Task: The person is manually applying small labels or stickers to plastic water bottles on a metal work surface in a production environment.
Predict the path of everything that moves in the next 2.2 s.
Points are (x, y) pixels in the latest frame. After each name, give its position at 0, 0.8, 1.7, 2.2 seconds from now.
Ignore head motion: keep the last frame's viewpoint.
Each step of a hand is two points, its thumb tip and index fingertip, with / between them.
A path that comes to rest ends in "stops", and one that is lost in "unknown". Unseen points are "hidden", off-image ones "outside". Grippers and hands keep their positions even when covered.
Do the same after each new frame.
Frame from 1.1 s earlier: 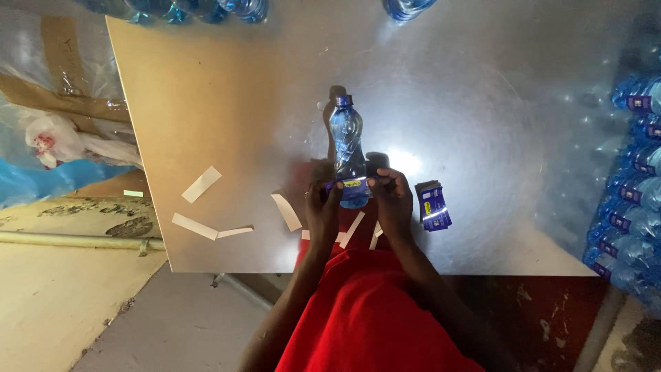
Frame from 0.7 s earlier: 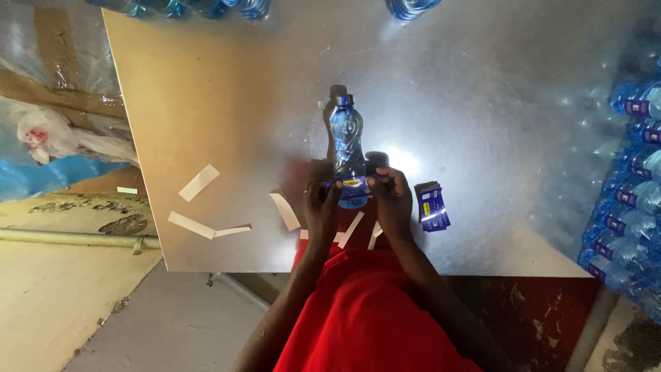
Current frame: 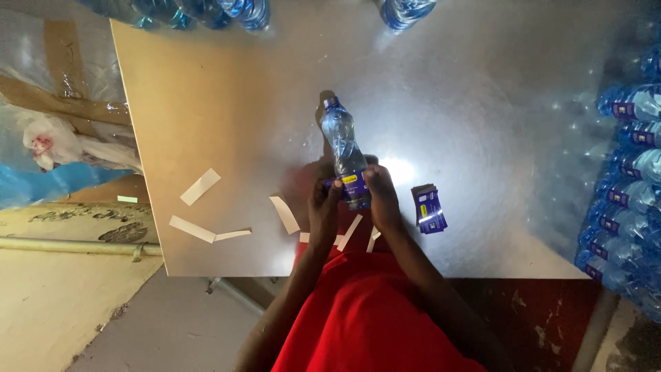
blue plastic water bottle: (344, 152) (351, 166) (644, 161) outside
purple and yellow bottle label: (352, 185) (366, 199) (587, 153) (609, 143)
left hand: (341, 178)/(342, 183) (362, 187)/(336, 160) (334, 216)/(339, 213) (322, 248)/(317, 232)
right hand: (367, 164)/(363, 166) (368, 189)/(364, 172) (638, 157)/(646, 163) (424, 198)/(440, 194)

